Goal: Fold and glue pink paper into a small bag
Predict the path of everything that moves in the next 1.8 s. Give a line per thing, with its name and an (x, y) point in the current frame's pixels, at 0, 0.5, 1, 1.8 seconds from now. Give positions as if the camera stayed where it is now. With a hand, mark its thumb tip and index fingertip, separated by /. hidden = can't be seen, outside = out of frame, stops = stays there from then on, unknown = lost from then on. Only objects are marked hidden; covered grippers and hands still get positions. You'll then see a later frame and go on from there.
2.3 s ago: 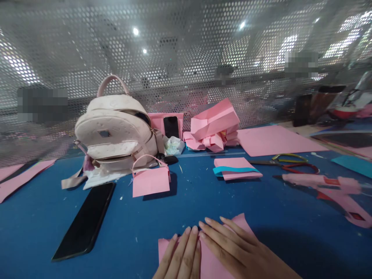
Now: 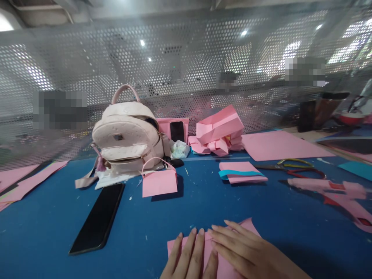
pink paper sheet: (221, 262) (233, 270) (232, 269) (225, 272)
left hand: (208, 260)/(214, 245) (187, 232)/(192, 239) (180, 232)/(189, 226) (187, 229)/(197, 233)
right hand: (237, 263)/(208, 242) (230, 222)/(223, 225) (229, 215)/(226, 224) (230, 232)/(213, 230)

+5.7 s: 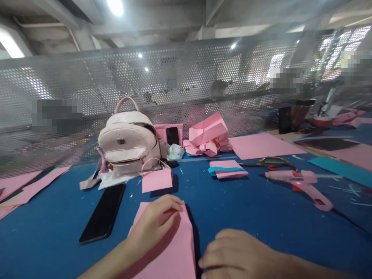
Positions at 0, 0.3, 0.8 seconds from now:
pink paper sheet: (166, 248) (165, 244) (161, 237)
left hand: (172, 210)/(183, 212) (185, 227)/(197, 219) (201, 266)/(199, 266)

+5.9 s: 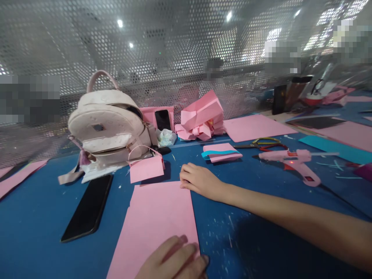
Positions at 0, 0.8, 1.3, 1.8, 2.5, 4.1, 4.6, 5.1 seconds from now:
pink paper sheet: (158, 229) (158, 225) (160, 226) (158, 225) (159, 216) (160, 218) (160, 212) (160, 219)
left hand: (203, 267)/(206, 257) outside/(207, 261) unknown
right hand: (180, 186)/(184, 184) (180, 186)/(184, 184) (180, 187)/(184, 186) (187, 196)/(189, 205) (195, 209)/(197, 217) (200, 217)/(192, 216) (211, 250)/(206, 244) (203, 235)/(200, 235)

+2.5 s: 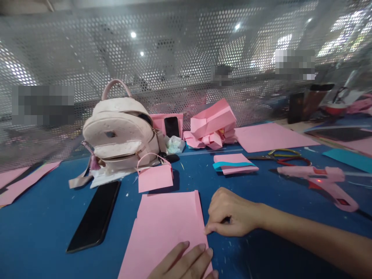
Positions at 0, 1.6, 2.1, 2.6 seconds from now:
right hand: (207, 229)/(209, 237) (213, 239)/(203, 235) outside/(221, 273) (218, 262)/(213, 260)

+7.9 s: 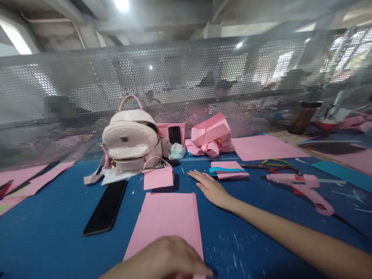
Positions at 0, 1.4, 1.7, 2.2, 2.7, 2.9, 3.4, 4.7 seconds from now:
pink paper sheet: hidden (201, 268) outside (265, 257) (243, 244) (233, 235) (233, 234) (210, 237)
right hand: (198, 184)/(186, 174) (204, 171)/(196, 186) (218, 194)/(220, 197) (207, 204)/(206, 209) (193, 211)/(200, 217) (195, 214)/(201, 220) (198, 217)/(199, 224) (200, 183)/(203, 187)

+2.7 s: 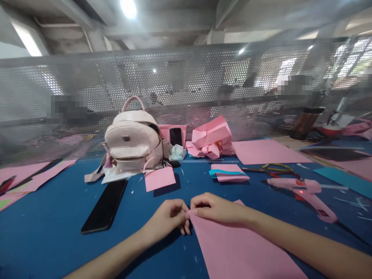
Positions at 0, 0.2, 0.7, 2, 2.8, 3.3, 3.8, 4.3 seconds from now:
pink paper sheet: (239, 245) (230, 236) (230, 235) (207, 237) (197, 241) (195, 242) (208, 247) (209, 244)
left hand: (196, 211)/(190, 217) (195, 212)/(190, 222) (196, 216)/(188, 224) (184, 219)/(172, 225) (180, 212)/(171, 219) (175, 210)/(173, 215) (179, 215)/(181, 220) (175, 211)/(177, 216)
right hand: (191, 211)/(198, 217) (193, 214)/(199, 221) (196, 217)/(197, 224) (199, 184)/(202, 189) (199, 198)/(204, 205) (211, 199)/(208, 201) (205, 209)/(203, 212) (196, 204)/(198, 207)

